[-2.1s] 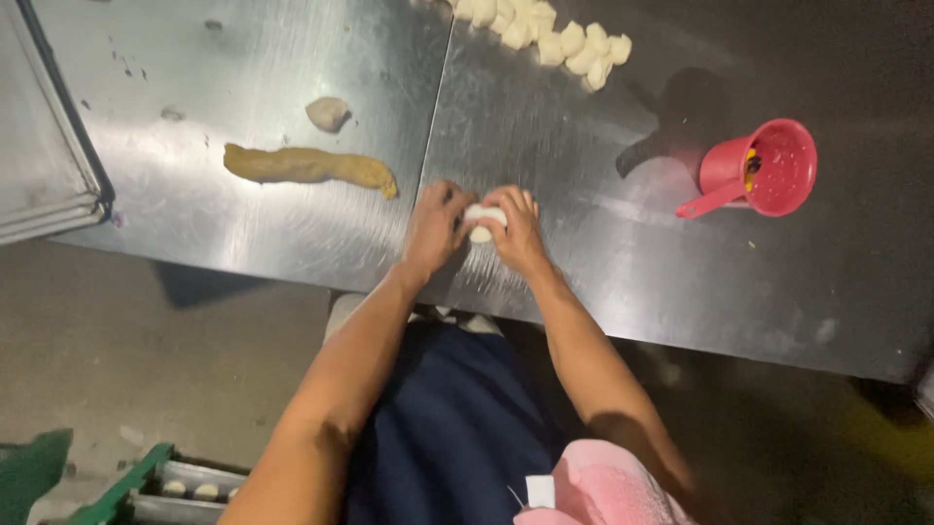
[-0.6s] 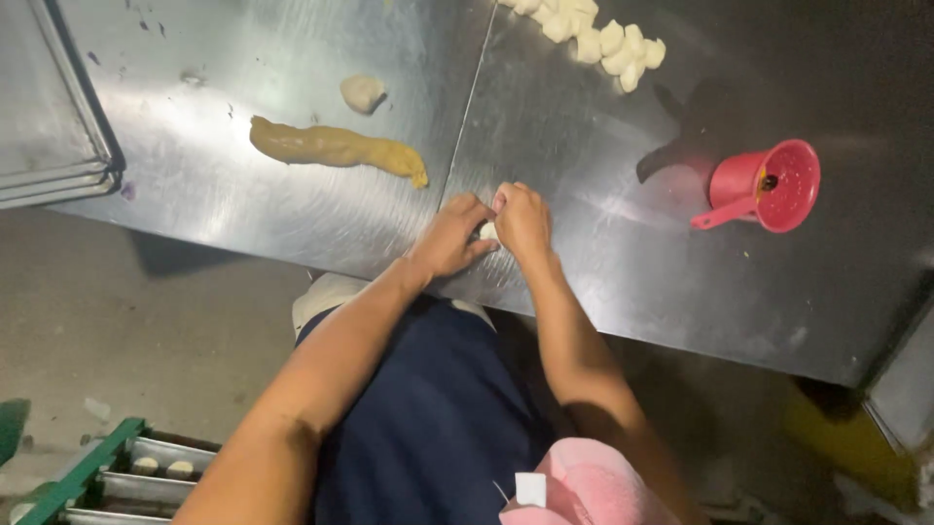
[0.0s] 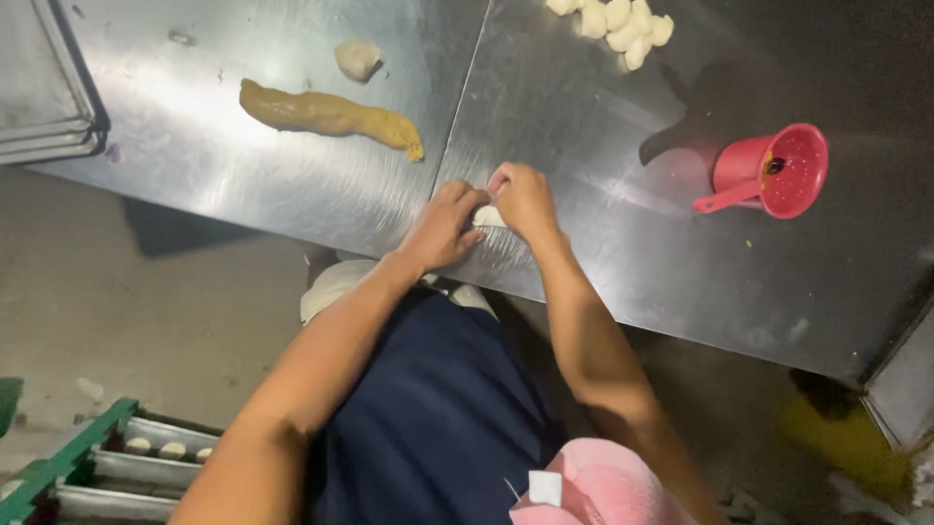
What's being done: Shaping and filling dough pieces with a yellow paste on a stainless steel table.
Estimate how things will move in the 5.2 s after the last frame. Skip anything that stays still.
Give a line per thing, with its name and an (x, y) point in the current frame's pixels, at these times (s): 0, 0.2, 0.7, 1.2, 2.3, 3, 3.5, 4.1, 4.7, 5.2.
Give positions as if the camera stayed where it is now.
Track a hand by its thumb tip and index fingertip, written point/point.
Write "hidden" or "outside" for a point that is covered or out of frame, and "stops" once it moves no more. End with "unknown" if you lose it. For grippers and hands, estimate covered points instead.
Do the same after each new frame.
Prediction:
white dough piece: (489, 216) (489, 217) (509, 190) (514, 173) (188, 182) outside outside stops
left hand: (480, 232)/(487, 200) (451, 237)/(449, 195) (272, 355)/(272, 346) (276, 432)/(279, 422) (61, 351)/(65, 349) (65, 401)/(77, 393) outside/(0, 344) (334, 416)/(378, 384) (297, 309)/(294, 267) (332, 272)/(337, 238)
right hand: (507, 181)/(506, 179) (510, 153)/(516, 118) (522, 123)/(536, 83) (531, 95)/(546, 54) (146, 170)/(135, 154) outside (25, 20)/outside (441, 236)/(449, 220) (539, 72)/(561, 14) (473, 224)/(489, 216)

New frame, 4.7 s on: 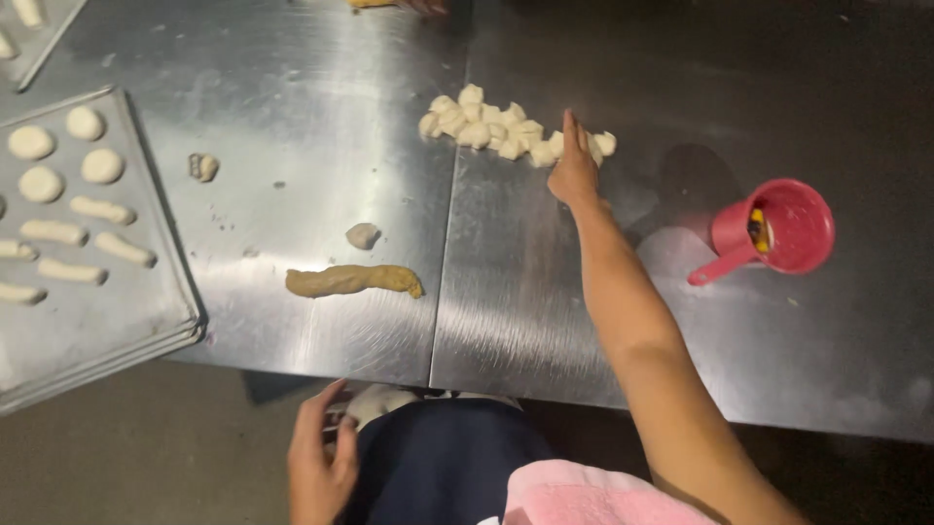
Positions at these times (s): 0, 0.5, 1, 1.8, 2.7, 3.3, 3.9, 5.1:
white dough piece: hidden (512, 300) (507, 321) (482, 290) (457, 287) (447, 293) (431, 295) (431, 295)
white dough piece: hidden (530, 286) (532, 308) (583, 304) stops
left hand: (349, 421)/(346, 385) (381, 382)/(384, 352) (490, 343)/(481, 302) (454, 288)/(459, 280) (382, 326)/(384, 304) (375, 325)/(374, 304) (381, 324)/(380, 302) (429, 306)/(433, 278)
right hand: (563, 161)/(568, 111) (515, 315)/(527, 306) (527, 316)/(535, 305) (534, 268)/(547, 237) (473, 215)/(476, 189) (468, 241)/(474, 213) (410, 280)/(419, 256) (475, 284)/(480, 265)

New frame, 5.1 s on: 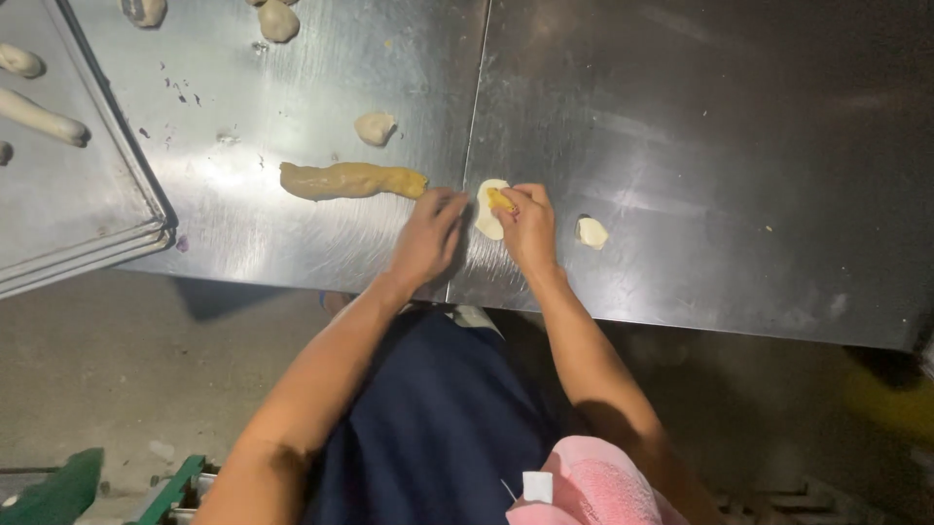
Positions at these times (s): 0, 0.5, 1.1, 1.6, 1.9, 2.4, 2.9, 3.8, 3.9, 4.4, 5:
white dough piece: (490, 210) (502, 208) (511, 206) (506, 213) (506, 218) (505, 218) (507, 216) (505, 210) (506, 197) (510, 202) (509, 209)
left hand: (454, 228)/(466, 197) (494, 207)/(495, 189) (420, 238)/(426, 220) (492, 196)/(493, 180) (491, 204)/(492, 193) (487, 247)/(491, 237) (489, 214)/(487, 199) (491, 206)/(496, 175) (491, 191)/(498, 174) (498, 203)/(503, 175) (496, 217)/(503, 197)
right hand: (498, 209)/(505, 189) (522, 205)/(524, 200) (443, 186)/(446, 160) (502, 206)/(507, 180) (501, 215)/(511, 199) (513, 242)/(510, 225) (517, 218)/(530, 190) (502, 210)/(517, 181) (503, 201)/(508, 180) (507, 205)/(516, 187) (507, 210)/(513, 193)

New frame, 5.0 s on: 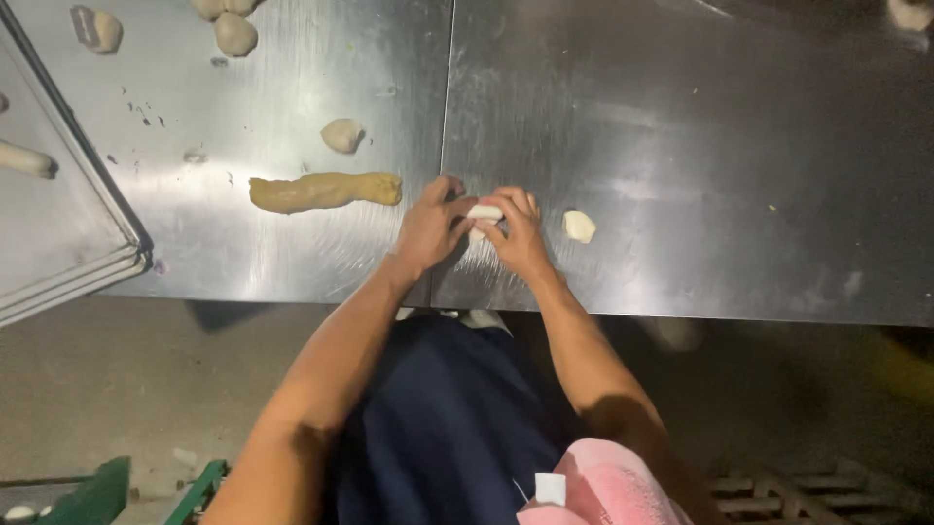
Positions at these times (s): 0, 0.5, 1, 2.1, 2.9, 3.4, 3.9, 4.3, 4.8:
white dough piece: (483, 216) (484, 232) (487, 236) (486, 282) (480, 187) (467, 184) (445, 268) (422, 276) outside
left hand: (471, 224)/(478, 203) (471, 240)/(473, 221) (473, 242)/(472, 222) (314, 334)/(320, 321) (254, 457)/(252, 439) (272, 402)/(264, 385) (305, 406)/(296, 392) (262, 393)/(257, 380) (136, 449)/(140, 437)
right hand: (482, 216)/(487, 197) (476, 244)/(481, 222) (478, 247)/(485, 229) (466, 299)/(476, 258) (498, 129)/(512, 89) (483, 125)/(500, 86) (456, 279)/(463, 232) (443, 258)/(411, 247) (27, 266)/(33, 242)

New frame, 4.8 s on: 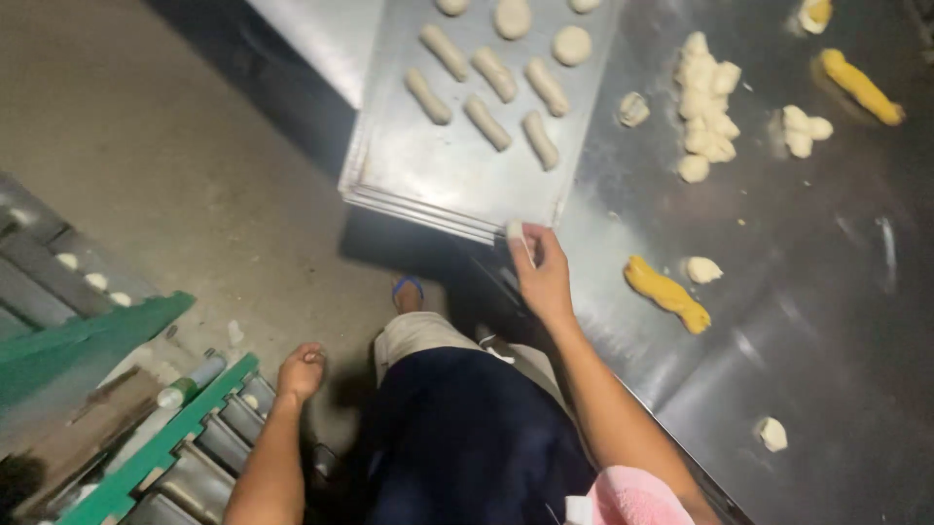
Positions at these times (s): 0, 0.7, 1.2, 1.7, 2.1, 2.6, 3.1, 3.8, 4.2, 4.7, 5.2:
white dough piece: (518, 241) (391, 138) (423, 186) stops
white dough piece: (703, 270) (703, 270) (703, 270) (679, 276) (704, 393) (685, 406) hidden hidden (685, 405) (704, 406) (704, 406)
left hand: (315, 355)/(317, 348) (312, 389)/(313, 384) (332, 332)/(339, 327) (356, 366)/(355, 368) (707, 408)/(706, 381) (682, 406)/(682, 390) (662, 411)/(683, 405) (654, 423)/(684, 411) (640, 437)/(678, 421) (619, 394)/(649, 379) (616, 363)/(649, 337)
right hand: (516, 243)/(519, 231) (398, 162)/(412, 132) (654, 263)/(665, 248) (679, 269)/(686, 268) (707, 406)/(714, 382) (694, 411)/(696, 409) (730, 355)/(745, 340) (709, 368)/(723, 351) (719, 351)/(737, 331) (677, 351)/(697, 335) (645, 349)/(658, 337)

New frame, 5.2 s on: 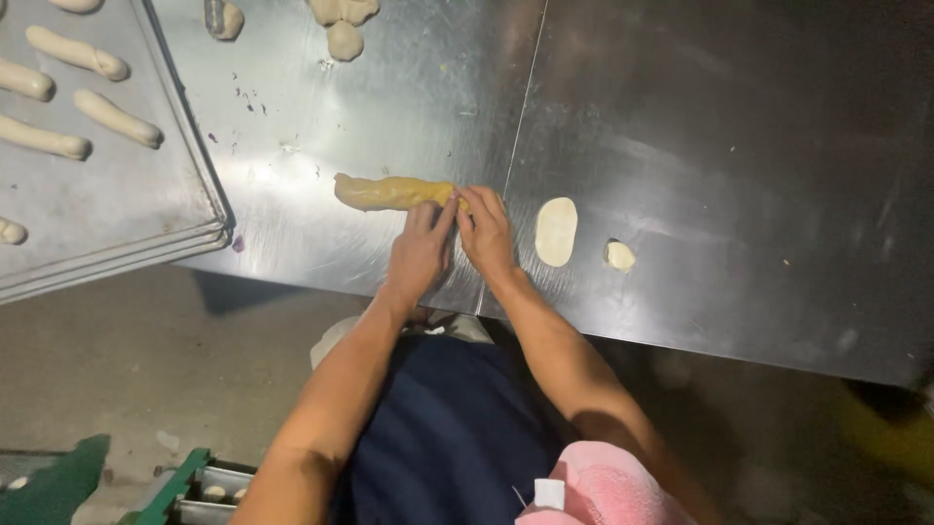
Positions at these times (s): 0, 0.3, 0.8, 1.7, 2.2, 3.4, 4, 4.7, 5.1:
white dough piece: (555, 232) (555, 232) (555, 232) (531, 234) (543, 242) (535, 223) (549, 228) stops
small lump of yellow paste: (464, 203) (540, 229) (558, 213) (532, 216) hidden hidden hidden hidden hidden
left hand: (443, 242)/(453, 196) (439, 239)/(451, 195) (429, 243)/(438, 204) (525, 214)/(528, 192) (527, 227)/(539, 214) (524, 215)/(516, 216) (540, 221)/(541, 202) (543, 216)/(545, 193) (544, 223)/(547, 200)
right hand: (461, 209)/(461, 190) (537, 236)/(544, 226) (555, 220)/(564, 208) (537, 218)/(540, 192) (548, 222)/(553, 212) (541, 224)/(545, 225) (551, 223)/(555, 207) (549, 216)/(557, 203) (551, 225)/(555, 207)

